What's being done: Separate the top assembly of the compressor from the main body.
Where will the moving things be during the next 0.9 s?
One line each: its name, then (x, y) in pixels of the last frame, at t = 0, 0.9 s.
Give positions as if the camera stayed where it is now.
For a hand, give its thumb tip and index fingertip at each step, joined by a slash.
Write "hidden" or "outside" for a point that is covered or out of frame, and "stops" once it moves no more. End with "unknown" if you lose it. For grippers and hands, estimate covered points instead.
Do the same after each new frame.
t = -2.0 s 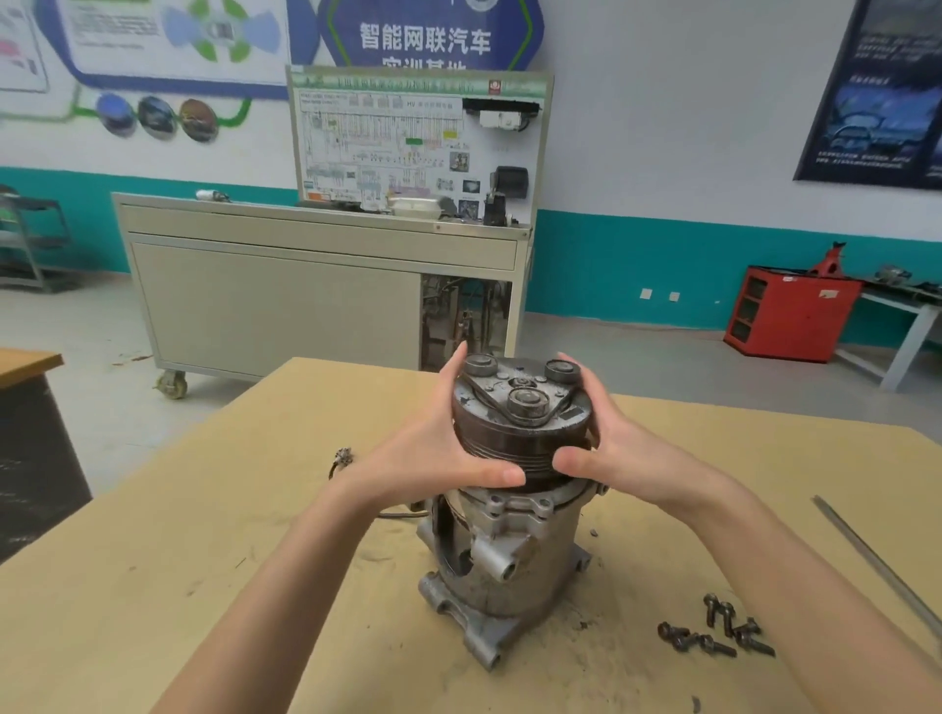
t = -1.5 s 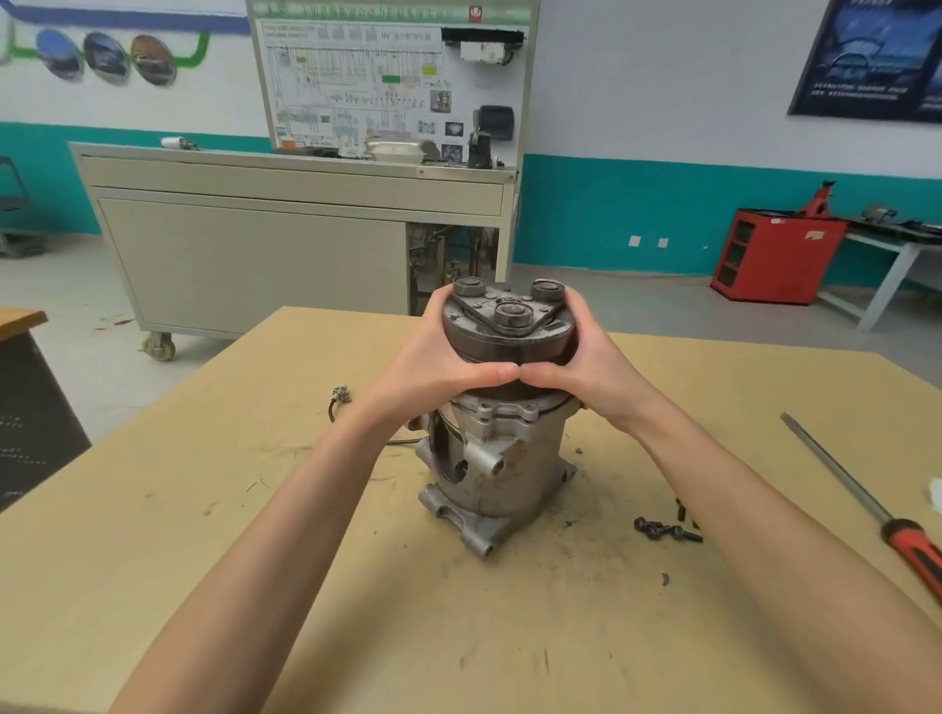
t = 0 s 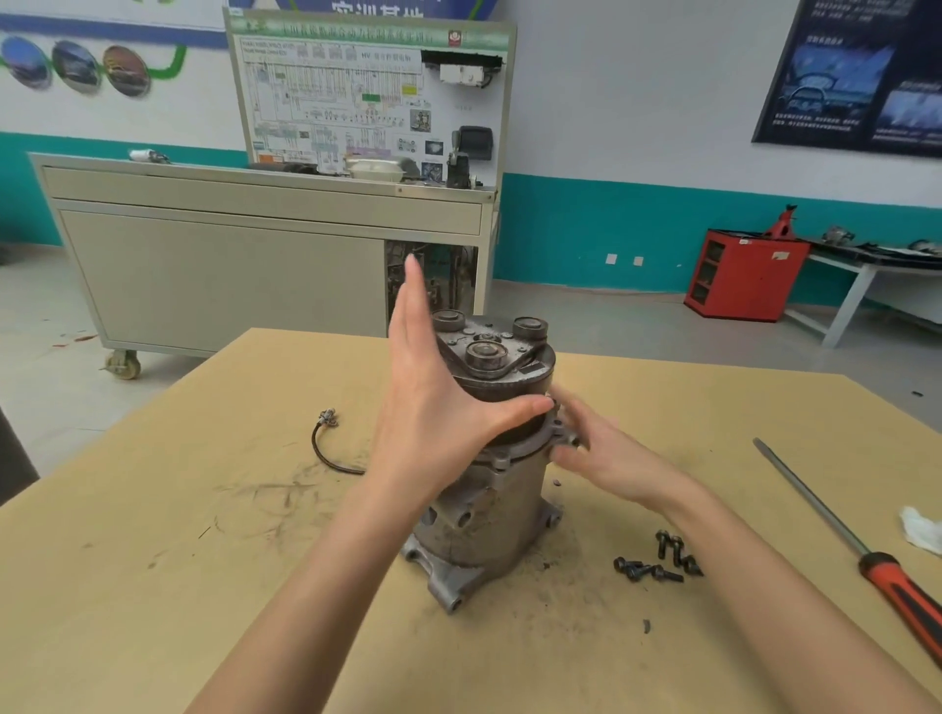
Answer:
left hand: (559, 401)/(415, 248) (528, 395)/(381, 257)
right hand: (532, 453)/(529, 382) (534, 460)/(542, 458)

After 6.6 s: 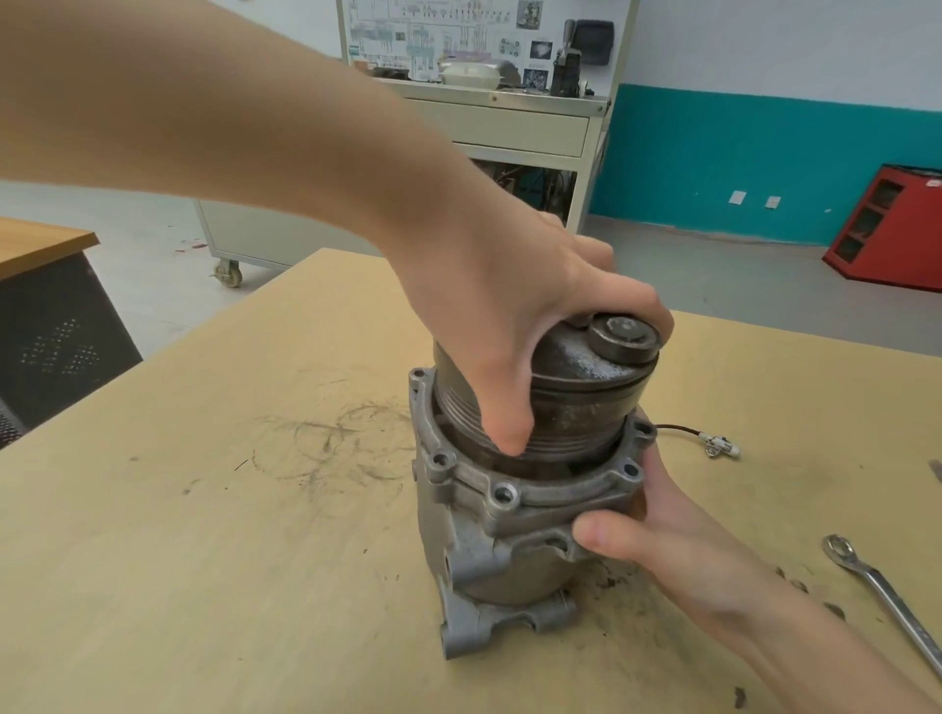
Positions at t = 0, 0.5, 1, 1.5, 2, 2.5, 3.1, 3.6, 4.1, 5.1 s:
compressor pulley and scroll assembly: hidden (527, 381) (510, 355) (490, 298) (459, 286) (353, 344) (343, 383) (353, 393) (355, 396) (348, 405)
gray metal compressor body: (508, 559) (497, 557) (499, 540) (502, 497) (530, 412) (474, 411) (478, 417) (464, 419) (469, 426) (468, 416)
right hand: (586, 594)/(569, 388) (576, 418)/(619, 188) (514, 329)/(569, 205) (480, 242)/(527, 180) (449, 227)/(441, 221) (326, 289)/(343, 290) (331, 321)/(347, 334) (445, 406)/(451, 358) (509, 386)/(496, 379) (489, 407)/(507, 323)

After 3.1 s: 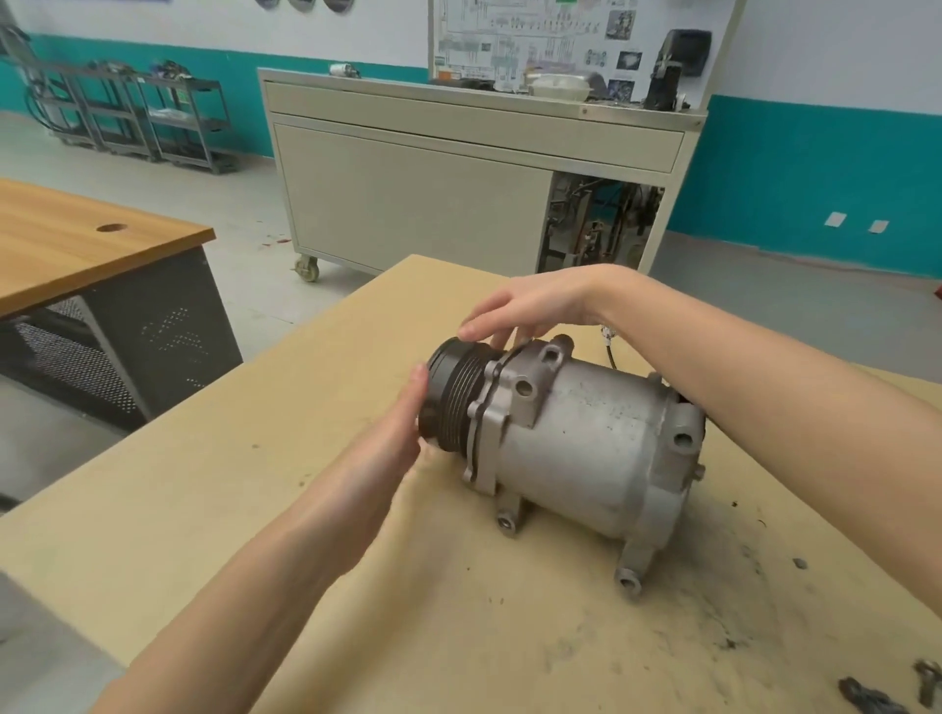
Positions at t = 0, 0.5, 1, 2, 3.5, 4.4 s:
compressor pulley and scroll assembly: (458, 397) (458, 403) (450, 414) (451, 421) (403, 455) (380, 458)
gray metal compressor body: (586, 446) (581, 449) (578, 454) (585, 446) hidden (496, 594)
left hand: (428, 361)/(454, 363) (532, 315)/(508, 350) (510, 310)/(500, 355) (485, 325)/(506, 355) (402, 380)/(438, 411) (432, 397)/(441, 426)
right hand: (450, 335)/(459, 348) (581, 439)/(575, 386) (636, 422)/(623, 412) (621, 443)/(645, 357) unknown

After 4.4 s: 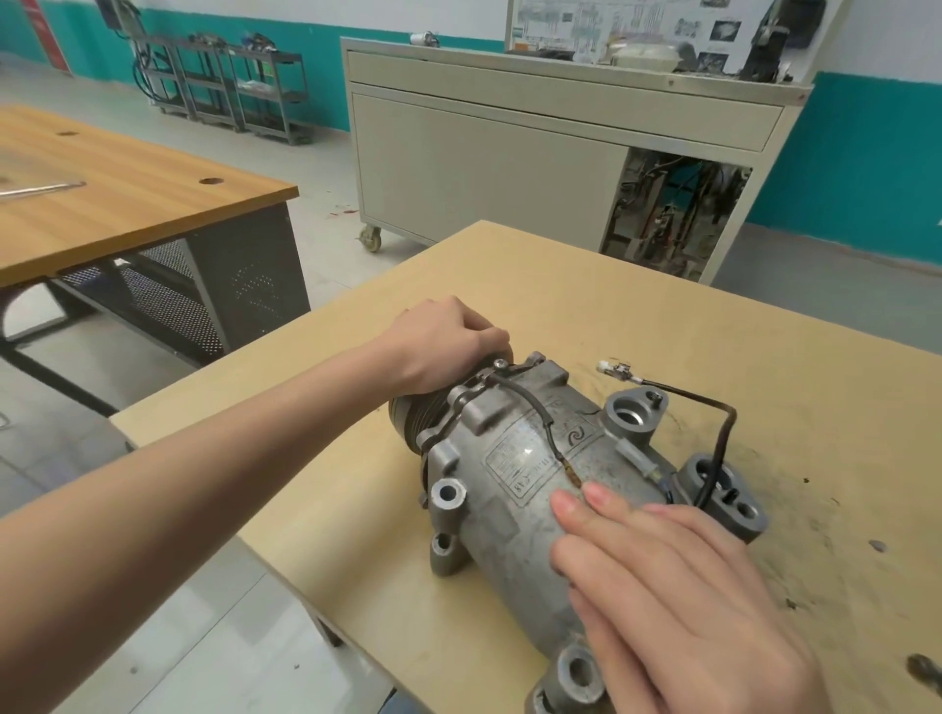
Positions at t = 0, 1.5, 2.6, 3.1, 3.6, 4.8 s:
compressor pulley and scroll assembly: (439, 408) (441, 410) (452, 395) (452, 395) (436, 395) (425, 335)
gray metal compressor body: (559, 515) (563, 509) hidden hidden (568, 425) (534, 282)
left hand: (508, 335)/(515, 361) (555, 312)/(525, 377) unknown
right hand: (591, 553)/(544, 561) (550, 568)/(620, 457) unknown

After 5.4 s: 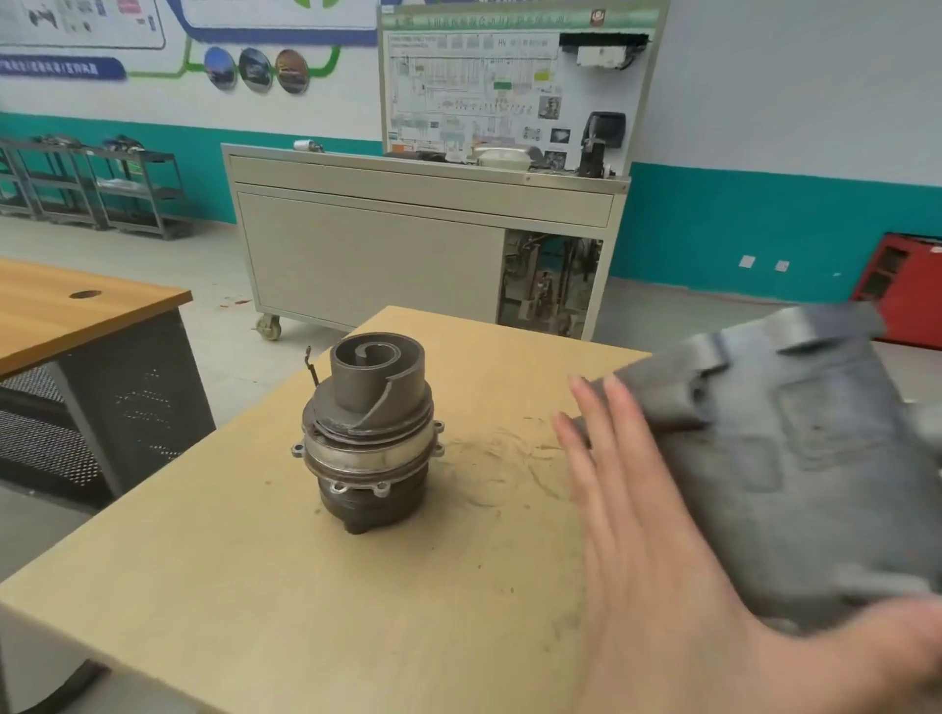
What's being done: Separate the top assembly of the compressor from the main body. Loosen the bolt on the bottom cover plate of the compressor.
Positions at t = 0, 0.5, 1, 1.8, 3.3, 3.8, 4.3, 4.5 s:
compressor pulley and scroll assembly: (371, 433) (371, 433) (371, 433) (371, 433) (454, 387) (439, 380) (496, 386) (496, 386)
gray metal compressor body: (565, 459) (639, 508) (629, 530) (680, 559) stops

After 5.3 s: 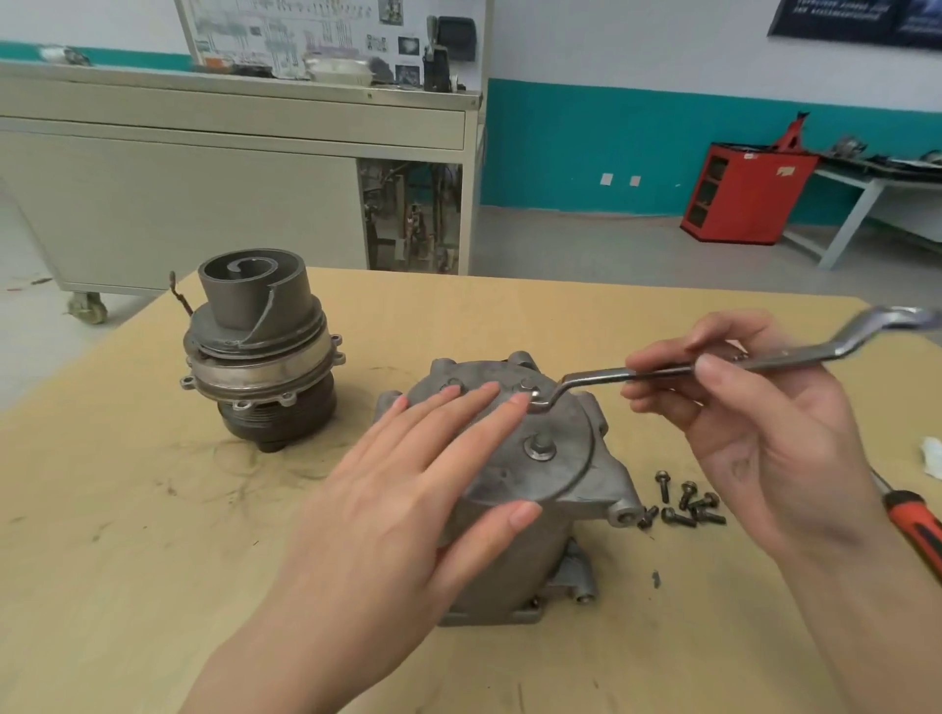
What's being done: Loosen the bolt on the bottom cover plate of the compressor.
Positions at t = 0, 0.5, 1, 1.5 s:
silver offset ring wrench: (729, 365) (726, 365) (701, 365) (702, 389)
left hand: (528, 486)/(522, 400) (553, 500)/(544, 415) (533, 493)/(536, 429) (541, 504)/(534, 435)
right hand: (680, 351)/(688, 338) (700, 393)/(703, 355) (686, 404)/(679, 372) (706, 403)/(699, 389)

